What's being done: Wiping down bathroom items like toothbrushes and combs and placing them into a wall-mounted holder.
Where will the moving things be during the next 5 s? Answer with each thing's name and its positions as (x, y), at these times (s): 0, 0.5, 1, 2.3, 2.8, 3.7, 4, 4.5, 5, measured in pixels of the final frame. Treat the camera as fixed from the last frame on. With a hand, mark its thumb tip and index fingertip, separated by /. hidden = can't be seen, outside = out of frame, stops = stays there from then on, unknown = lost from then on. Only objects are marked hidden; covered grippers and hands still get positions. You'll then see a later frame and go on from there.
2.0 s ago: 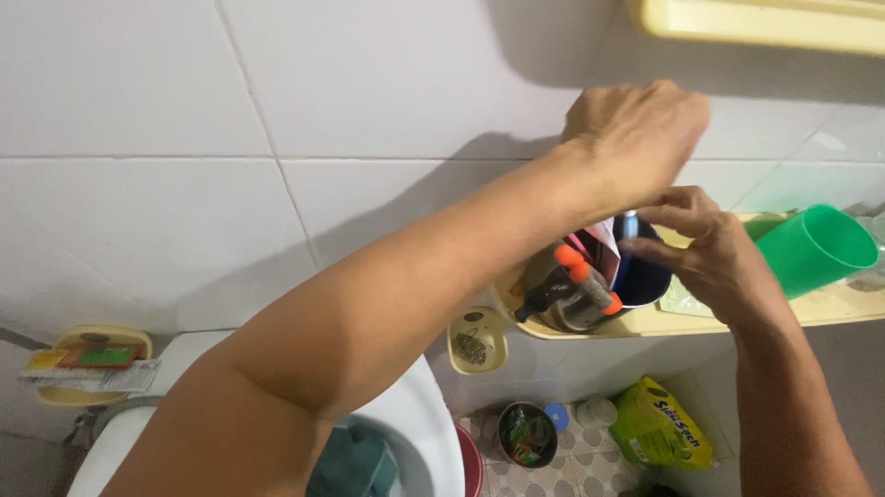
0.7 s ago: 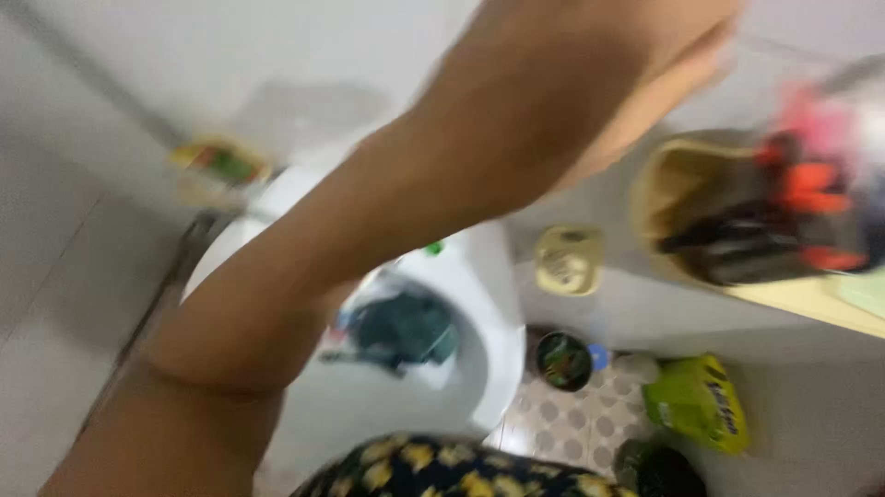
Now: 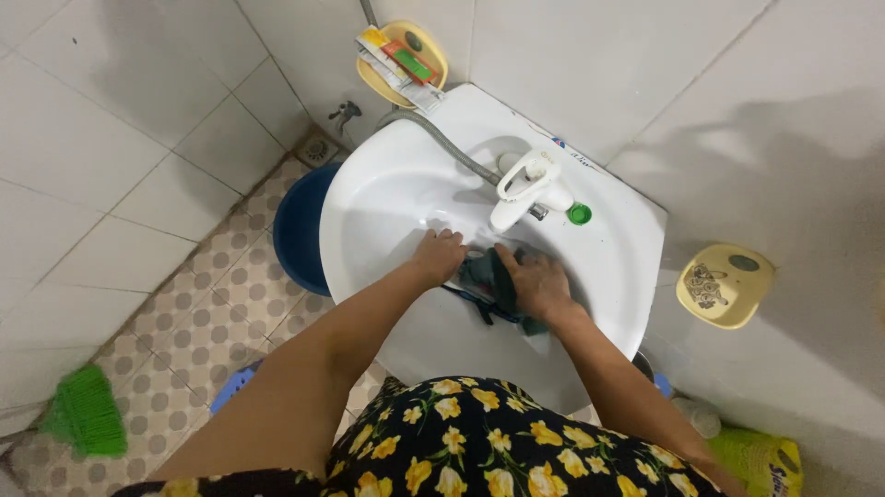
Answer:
dark green cloth: (495, 283) (614, 296) (691, 207) (658, 245) (682, 260) (784, 169) (722, 186) (648, 264) (675, 270)
blue and white toothbrush with green head: hidden (471, 241) (613, 238) (635, 148) (647, 144) (698, 228) (693, 193) (684, 126) (718, 165)
left hand: (456, 260)/(463, 254) (461, 250)/(456, 244) (614, 264)/(622, 258) (675, 129)/(683, 133) (689, 138)/(708, 137) (705, 238)/(717, 216) (680, 245)/(672, 242) (733, 119)/(752, 126) (756, 192)/(761, 170)
right hand: (516, 297)/(498, 248) (618, 324)/(627, 300) (709, 182)/(714, 172) (668, 233)/(643, 247) (697, 238)/(664, 239) (819, 177)/(805, 180) (767, 197)/(768, 171) (641, 258)/(631, 234) (664, 287)/(678, 230)

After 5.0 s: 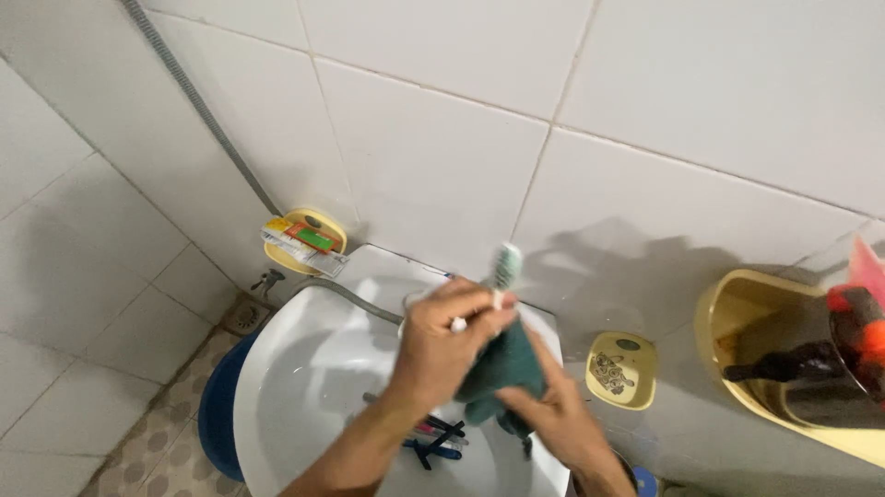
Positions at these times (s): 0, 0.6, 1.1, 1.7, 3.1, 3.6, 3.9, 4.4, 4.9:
dark green cloth: (503, 370) (471, 415) (573, 443) (573, 443) (573, 443) (573, 443) (573, 443) (421, 416) (453, 436)
blue and white toothbrush with green head: (501, 290) (500, 310) outside outside outside outside outside hidden hidden
metal cup with black handle: (819, 370) (819, 370) (819, 370) (819, 370) (808, 360) (823, 364) (842, 379) stops
left hand: (503, 312)/(506, 296) (510, 303)/(519, 282) outside outside outside (879, 377)/(869, 296) (739, 369)/(753, 252) (363, 404)/(365, 406) (383, 393)/(392, 390)
right hand: (508, 384)/(514, 334) (486, 455)/(481, 394) outside outside outside outside outside (463, 479)/(441, 403) (490, 447)/(489, 417)

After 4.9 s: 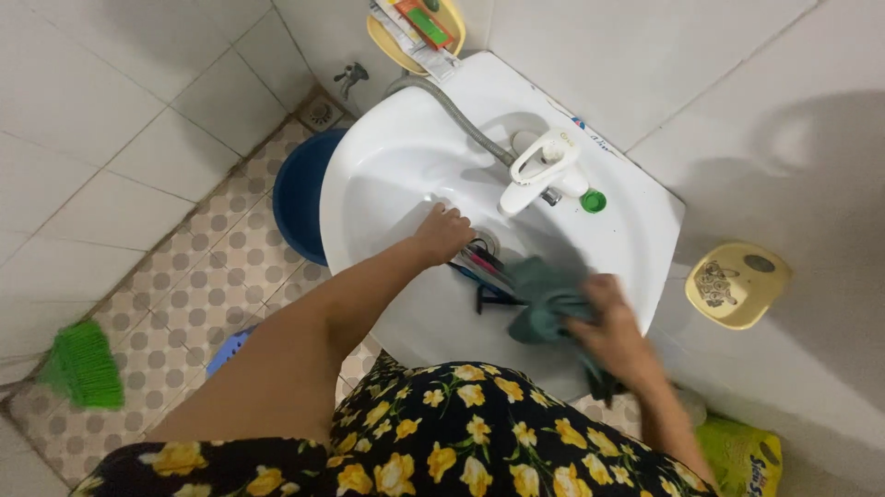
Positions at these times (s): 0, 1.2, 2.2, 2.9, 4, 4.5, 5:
dark green cloth: (556, 306) (749, 259) (781, 259) (707, 331) (797, 265) outside (727, 258)
black toothbrush: (484, 262) (617, 281) (784, 175) (641, 299) (715, 348) (698, 239) (708, 282)
left hand: (457, 239)/(466, 238) (608, 289)/(599, 310) (654, 268)/(658, 288) (617, 294)/(645, 244) (715, 326)/(678, 373) (671, 295)/(677, 301) (689, 319)/(684, 305)
right hand: (571, 323)/(578, 295) (750, 239)/(775, 230) (754, 253)/(762, 230) (678, 301)/(679, 266) (846, 260)/(788, 252) outside/(869, 254) (757, 260)/(724, 248)

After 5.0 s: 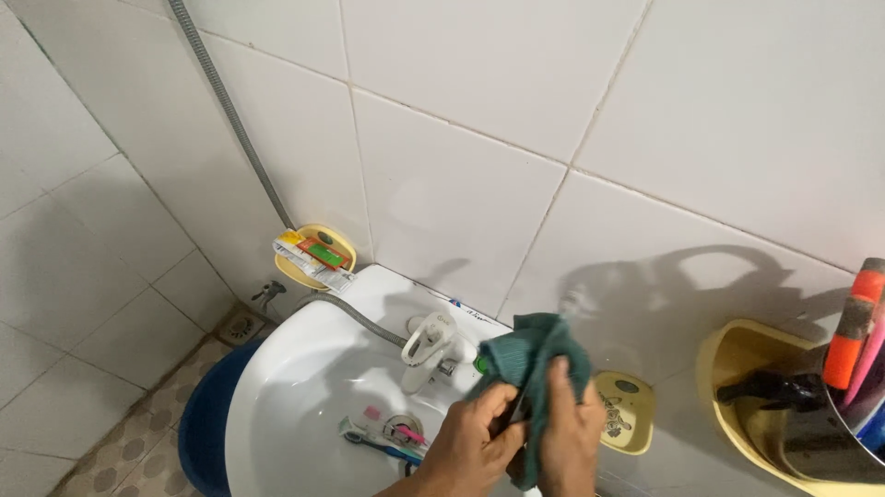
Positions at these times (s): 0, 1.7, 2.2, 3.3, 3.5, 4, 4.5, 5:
dark green cloth: (534, 373) (418, 449) (418, 449) (418, 449) (418, 449) (385, 433) (434, 463) (477, 474)
black toothbrush: (526, 393) (869, 353) outside hidden hidden hidden hidden hidden
pink and clear toothbrush: (407, 432) (407, 432) (407, 432) (407, 432) (407, 432) (407, 432) (407, 432) (404, 408)
left hand: (521, 426)/(516, 415) outside outside outside (654, 290)/(655, 274) (329, 409)/(336, 406) (339, 412)/(350, 398) (360, 410)/(368, 403)

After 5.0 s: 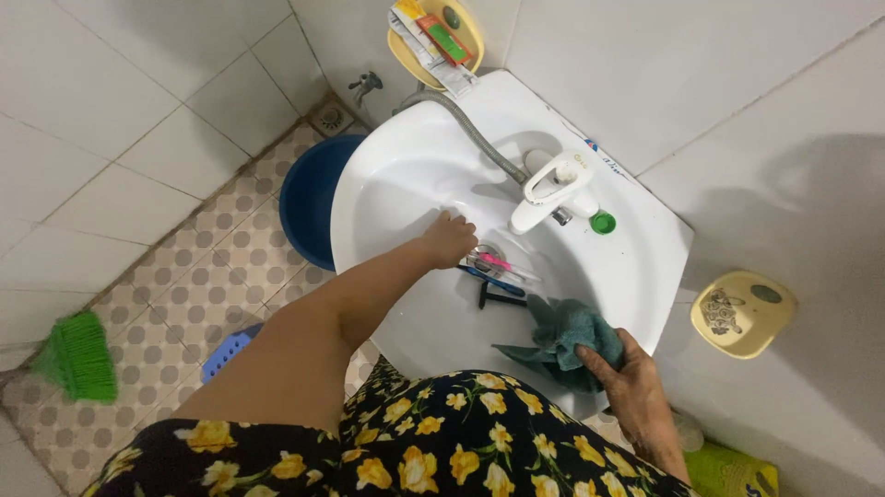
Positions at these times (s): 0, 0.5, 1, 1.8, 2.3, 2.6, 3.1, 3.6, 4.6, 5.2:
dark green cloth: (570, 341) (595, 321) (536, 312) (735, 248) (688, 268) (698, 224) (848, 233) (748, 222) (542, 326) (542, 326)
pink and clear toothbrush: (492, 260) (483, 236) (524, 265) (664, 220) (748, 209) (801, 225) (715, 225) (771, 254) (816, 230) outside
left hand: (458, 253)/(467, 249) (451, 238)/(449, 238) (492, 288)/(494, 289) (613, 271)/(610, 302) (686, 271)/(703, 279) (687, 290)/(682, 308) (646, 257)/(645, 270) (720, 278)/(723, 259) outside outside
right hand: (581, 347)/(596, 341) (615, 334)/(615, 325) (575, 330)/(567, 295) (811, 283)/(814, 253) (733, 318)/(757, 266) (754, 285)/(774, 271) outside (867, 249)/(883, 227) (793, 273)/(782, 266) outside/(862, 321)

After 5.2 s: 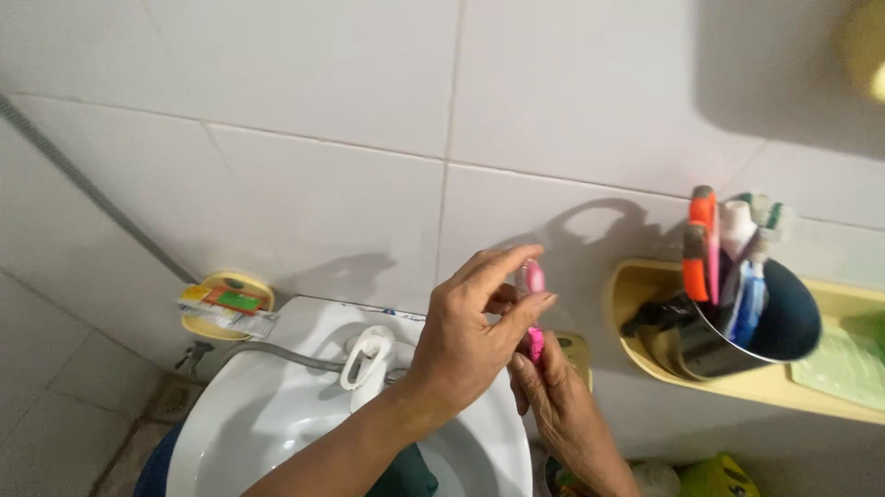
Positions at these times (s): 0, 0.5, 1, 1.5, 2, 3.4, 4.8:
pink and clear toothbrush: (534, 329) (722, 342) outside outside (834, 282) (739, 287) hidden
left hand: (550, 303)/(539, 250) (740, 340)/(749, 305) outside (742, 358)/(769, 350) (741, 353)/(760, 349) (498, 348)/(492, 344) (322, 438)/(329, 427)
right hand: (516, 358)/(512, 359) (673, 404)/(655, 362) outside outside (807, 302)/(799, 284) (701, 429)/(695, 403) (397, 428)/(389, 418)

